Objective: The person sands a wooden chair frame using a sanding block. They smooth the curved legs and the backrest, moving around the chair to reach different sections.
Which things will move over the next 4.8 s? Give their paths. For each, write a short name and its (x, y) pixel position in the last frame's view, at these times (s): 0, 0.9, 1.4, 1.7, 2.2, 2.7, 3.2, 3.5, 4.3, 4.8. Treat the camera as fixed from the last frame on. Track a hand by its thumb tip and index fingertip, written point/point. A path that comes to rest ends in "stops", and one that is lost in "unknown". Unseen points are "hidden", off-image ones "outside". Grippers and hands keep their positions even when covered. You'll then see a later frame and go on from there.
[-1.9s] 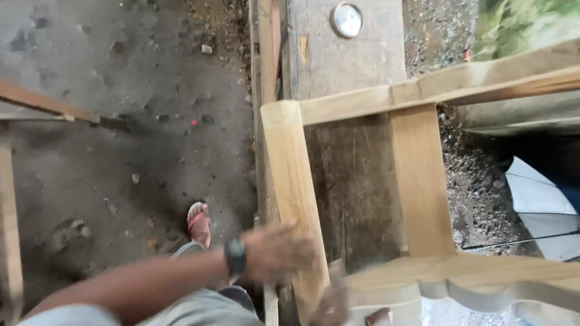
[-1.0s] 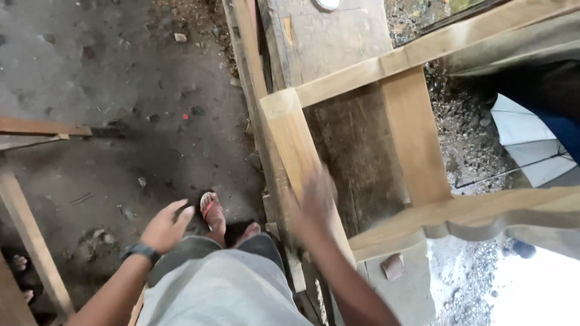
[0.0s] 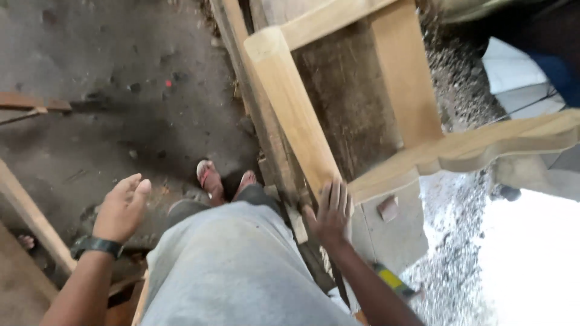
dark sanding block: (332, 194) (296, 113) (270, 69) (317, 183) (319, 174) (310, 147) (286, 102) (318, 173) (316, 185) (308, 161)
left hand: (152, 185)/(149, 177) (191, 183)/(184, 165) (198, 176)/(189, 164) (145, 206)/(137, 200) (165, 197)/(158, 186) (170, 189)/(160, 183) (187, 186)/(176, 180) (163, 189)/(166, 200) (152, 208)/(157, 205) (167, 194)/(163, 185)
right hand: (302, 202)/(325, 177) (271, 129)/(293, 101) (250, 106)/(273, 60) (295, 197)/(318, 164) (291, 181)/(315, 146) (287, 156)/(305, 126) (268, 125)/(285, 91) (292, 184)/(311, 155) (310, 173)/(328, 153) (299, 150)/(317, 129)

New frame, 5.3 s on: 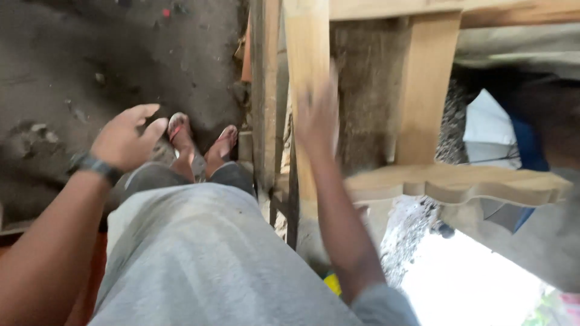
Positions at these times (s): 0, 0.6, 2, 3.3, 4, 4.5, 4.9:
dark sanding block: (312, 96) (311, 87) (318, 156) (310, 80) (298, 40) (294, 26) (307, 135)
left hand: (162, 125)/(158, 113) (165, 127)/(164, 116) (171, 120)/(165, 115) (184, 142)/(182, 136) (184, 150)/(178, 129) (148, 145)/(149, 129) (120, 148)/(116, 136)
right hand: (305, 90)/(334, 72) (302, 81)/(335, 62) (311, 148)/(334, 131) (303, 82)/(331, 66) (293, 44)/(329, 25) (289, 28)/(326, 3) (298, 123)/(332, 104)

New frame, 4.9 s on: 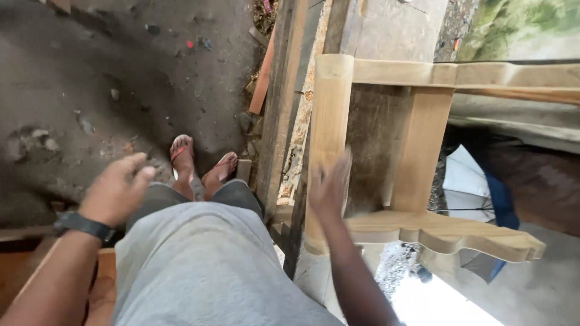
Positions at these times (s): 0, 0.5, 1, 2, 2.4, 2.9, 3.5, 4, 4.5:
dark sanding block: (324, 174) (329, 183) (329, 186) (332, 194) (341, 106) (329, 180) (395, 139) (390, 199) (376, 210)
left hand: (153, 169)/(147, 155) (173, 168)/(167, 152) (170, 172)/(162, 151) (209, 160)/(205, 134) (220, 163)/(215, 140) (210, 153)/(204, 128) (322, 220)/(339, 201) (332, 135)/(349, 101) (348, 91)/(356, 79)
right hand: (318, 163)/(349, 149) (329, 174)/(355, 164) (333, 172)/(355, 160) (333, 181)/(349, 171) (343, 108)/(356, 99) (325, 179)/(344, 167) (414, 123)/(411, 124) (399, 195)/(397, 189) (387, 205)/(384, 197)

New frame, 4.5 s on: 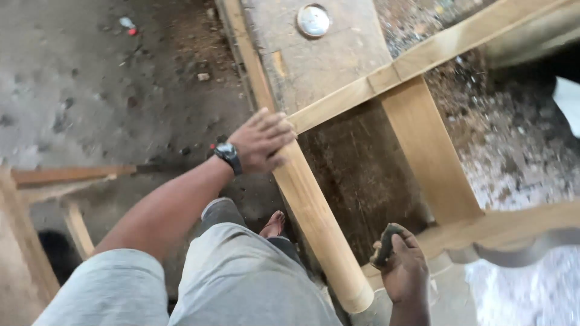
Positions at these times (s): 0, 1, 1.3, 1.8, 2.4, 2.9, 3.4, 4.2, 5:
dark sanding block: (387, 245) (297, 260) (314, 263) (365, 86) (303, 128) (360, 96) (303, 124) (371, 107) (324, 112)
left hand: (287, 154)/(296, 135) (294, 208)/(312, 183) (273, 161)/(299, 145) (284, 103)/(281, 108) (270, 95)/(274, 106) (269, 98)/(274, 106) (272, 100)/(276, 106) (191, 110)/(190, 121) (142, 108)/(139, 122)
right hand: (396, 237)/(393, 226) (312, 255)/(309, 255) (324, 255)/(325, 254) (359, 83)/(367, 98) (296, 122)/(306, 140) (344, 97)/(348, 114) (307, 110)/(319, 129) (370, 95)/(373, 121) (327, 93)/(329, 116)

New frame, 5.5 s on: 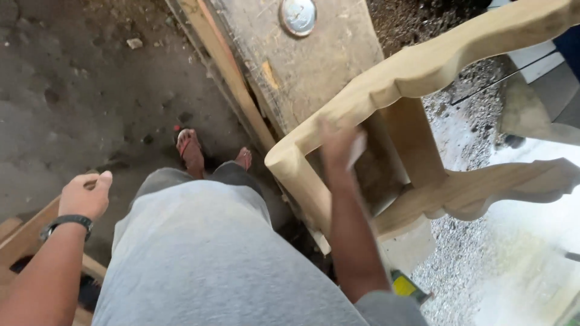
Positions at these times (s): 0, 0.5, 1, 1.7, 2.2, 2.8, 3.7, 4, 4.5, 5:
dark sanding block: (328, 129) (343, 113) (311, 137) (310, 133) (353, 101) (341, 116) (350, 117) (369, 99) (320, 146) (346, 126)
left hand: (107, 174)/(102, 181) (104, 171)/(93, 176) (113, 167)/(102, 170) (115, 172)/(103, 174) (110, 180)/(98, 182) (110, 175)/(98, 177) (287, 172)/(275, 151) (286, 171)/(274, 151) (282, 173)/(276, 143) (283, 173)/(283, 142)
right hand: (319, 115)/(328, 135) (336, 107)/(343, 115) (313, 122)/(321, 137) (316, 122)/(322, 138) (337, 105)/(346, 124) (335, 113)/(344, 136) (342, 114)/(345, 135) (361, 101)/(361, 124) (331, 125)/(343, 148) (336, 121)/(347, 144)

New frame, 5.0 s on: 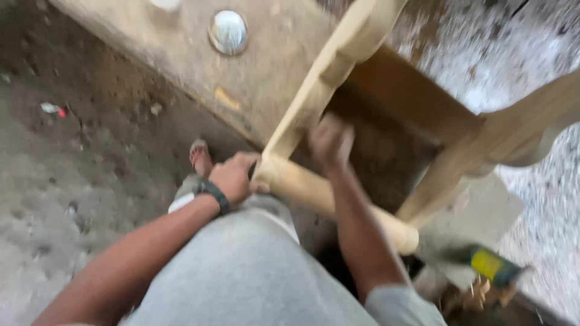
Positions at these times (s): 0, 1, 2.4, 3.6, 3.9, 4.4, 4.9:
dark sanding block: (312, 125) (295, 155) (306, 142) (287, 151) (283, 158) (316, 112) (285, 154)
right hand: (301, 124)/(320, 143) (300, 143)/(308, 160) (304, 126)/(316, 144) (286, 140)/(303, 155) (274, 151)/(294, 163) (305, 111)/(325, 133) (288, 139)/(309, 156)

